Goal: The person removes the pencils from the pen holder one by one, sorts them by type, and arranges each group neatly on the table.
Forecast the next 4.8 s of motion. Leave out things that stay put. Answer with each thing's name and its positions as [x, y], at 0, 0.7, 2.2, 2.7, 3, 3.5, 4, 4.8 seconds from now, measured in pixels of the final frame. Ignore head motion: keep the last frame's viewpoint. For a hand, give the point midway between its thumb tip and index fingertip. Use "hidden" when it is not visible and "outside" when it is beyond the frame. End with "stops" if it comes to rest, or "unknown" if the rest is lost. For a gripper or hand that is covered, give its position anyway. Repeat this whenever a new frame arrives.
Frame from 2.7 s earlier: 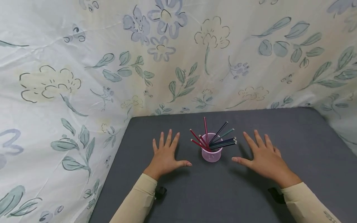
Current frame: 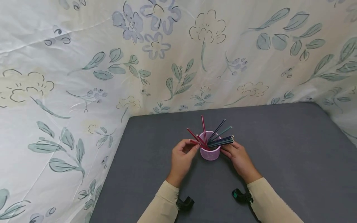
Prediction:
red pencil: [199, 145] [196, 143] [180, 138] [177, 139] [176, 141] [174, 146] [173, 153] [170, 160]
left hand: [199, 145] [194, 142] [174, 133] [172, 133] [171, 135] [172, 136] [174, 142] [172, 150]

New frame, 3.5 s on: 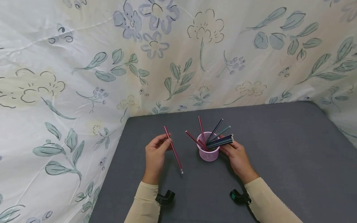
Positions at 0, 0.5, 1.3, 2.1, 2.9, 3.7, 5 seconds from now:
red pencil: [173, 149] [172, 156] [170, 163] [170, 165] [172, 173] stops
left hand: [171, 138] [173, 144] [171, 151] [172, 152] [180, 148] [190, 142] [198, 140]

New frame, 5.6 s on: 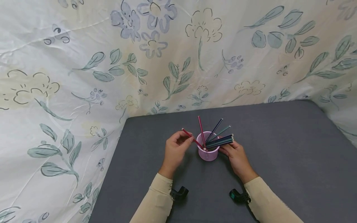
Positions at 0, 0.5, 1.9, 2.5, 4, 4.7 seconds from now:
red pencil: [194, 139] [191, 138] [178, 137] [178, 140] [170, 152] [166, 161]
left hand: [193, 137] [189, 135] [173, 130] [172, 132] [168, 141] [167, 149]

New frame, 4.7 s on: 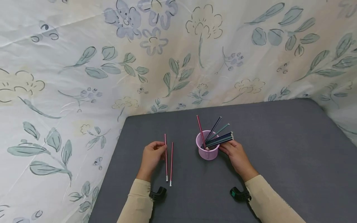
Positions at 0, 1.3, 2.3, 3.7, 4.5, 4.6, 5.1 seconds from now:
red pencil: [207, 149] [207, 149] [207, 149] [209, 148] [210, 150] [210, 150] [201, 143]
left hand: [167, 147] [170, 146] [179, 141] [210, 148] [213, 149] [213, 149] [205, 141]

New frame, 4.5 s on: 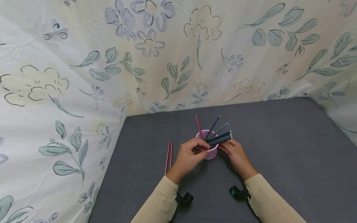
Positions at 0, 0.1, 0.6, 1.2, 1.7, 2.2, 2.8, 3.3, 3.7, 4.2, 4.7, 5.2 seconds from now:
red pencil: [208, 150] [208, 150] [200, 143] [193, 139] [189, 138] [184, 137] [182, 143] [179, 145] [174, 150] [164, 154] [163, 160] [167, 167]
left hand: [211, 151] [210, 151] [203, 143] [192, 137] [186, 135] [181, 134] [177, 136] [177, 136] [174, 139] [164, 144] [164, 151] [166, 154]

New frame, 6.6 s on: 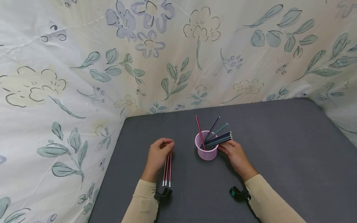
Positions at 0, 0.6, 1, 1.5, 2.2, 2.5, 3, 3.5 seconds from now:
left hand: [175, 143] [182, 138] [187, 136] [193, 130] [201, 130] [201, 131] [199, 130] [197, 129]

